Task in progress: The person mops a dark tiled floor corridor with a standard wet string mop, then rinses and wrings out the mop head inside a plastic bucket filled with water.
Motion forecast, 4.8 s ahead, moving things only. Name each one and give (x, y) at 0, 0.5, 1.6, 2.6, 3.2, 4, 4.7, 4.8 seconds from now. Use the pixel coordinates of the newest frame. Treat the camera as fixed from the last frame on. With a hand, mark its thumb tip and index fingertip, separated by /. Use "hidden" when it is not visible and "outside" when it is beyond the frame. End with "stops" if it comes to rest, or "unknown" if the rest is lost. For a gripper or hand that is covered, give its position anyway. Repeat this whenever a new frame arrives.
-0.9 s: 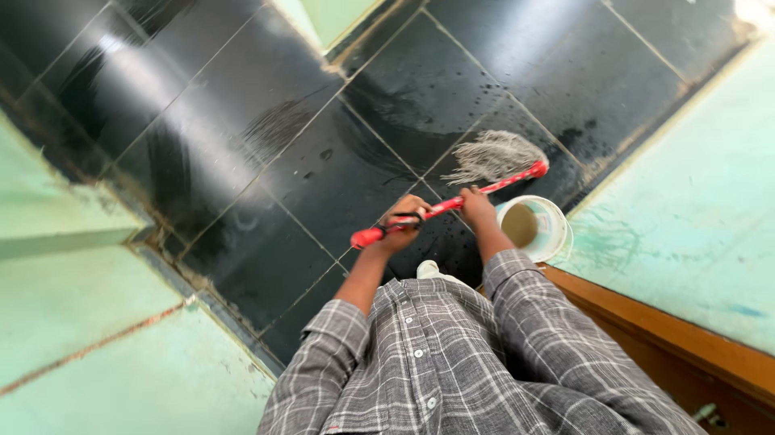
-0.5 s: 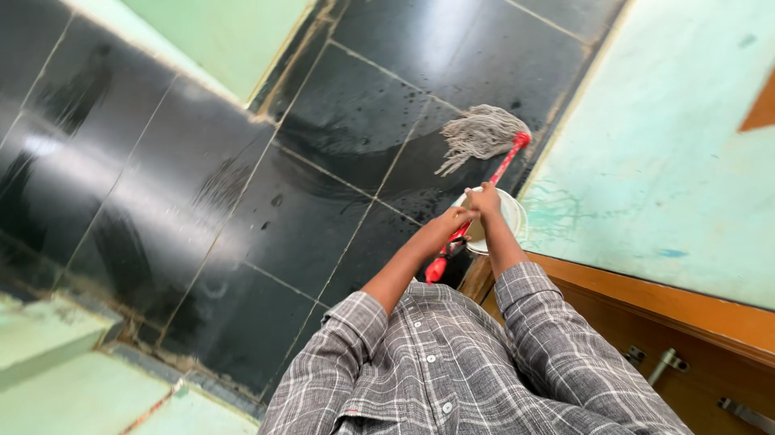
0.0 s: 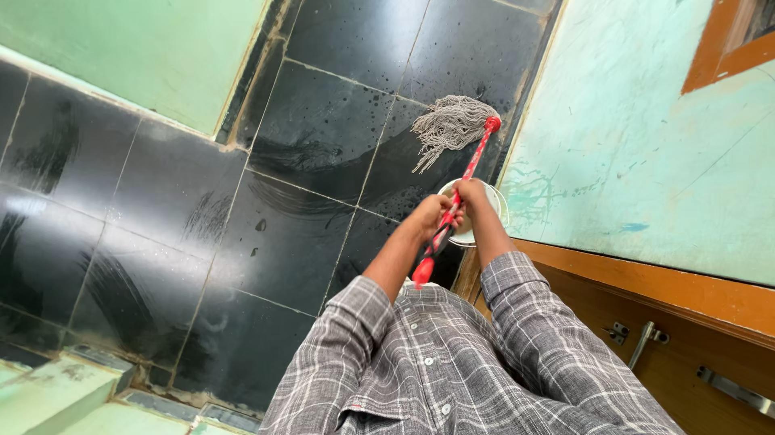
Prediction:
red-handled string mop: (472, 166) (437, 160) (242, 170) (424, 167) (419, 166) (215, 209) (281, 131) (310, 110)
left hand: (452, 200)/(461, 206) (417, 216)/(416, 222) (272, 217)/(269, 207) (399, 215)/(402, 214) (388, 197)/(383, 200) (226, 246)/(223, 252) (289, 179)/(285, 163) (313, 161)/(314, 148)
right hand: (453, 186)/(453, 190) (413, 190)/(415, 187) (254, 198)/(253, 191) (404, 185)/(410, 182) (383, 181)/(392, 180) (217, 247)/(227, 240) (278, 168)/(283, 164) (306, 149)/(310, 145)

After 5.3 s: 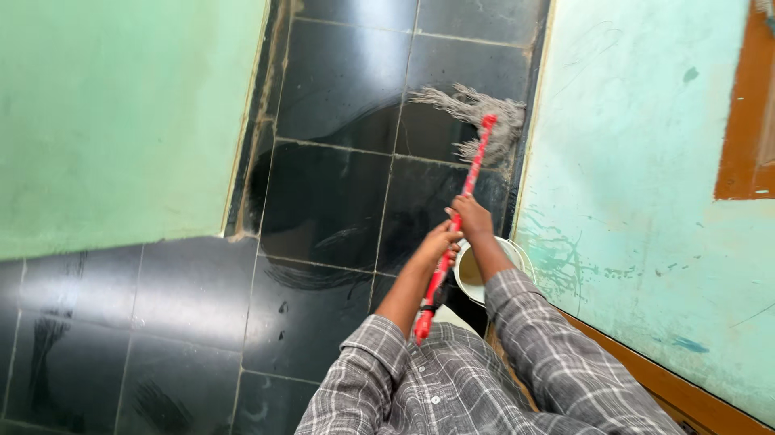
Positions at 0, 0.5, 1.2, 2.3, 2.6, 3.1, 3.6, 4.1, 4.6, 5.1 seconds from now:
red-handled string mop: (471, 179) (491, 191) (498, 219) (573, 68) (567, 89) (543, 160) (546, 212) (542, 326) (590, 358) (619, 358)
left hand: (460, 233)/(460, 219) (478, 238)/(484, 236) (490, 274)/(492, 268) (604, 123)/(607, 127) (587, 157)/(577, 170) (569, 235)/(549, 248) (601, 326)/(572, 332) outside outside outside
right hand: (448, 210)/(455, 211) (481, 222)/(480, 201) (487, 262)/(479, 262) (545, 92)/(543, 101) (536, 117)/(535, 126) (515, 173)/(510, 180) (538, 240)/(528, 225) (534, 304)/(525, 283) (620, 292)/(633, 284) (633, 335)/(635, 330)

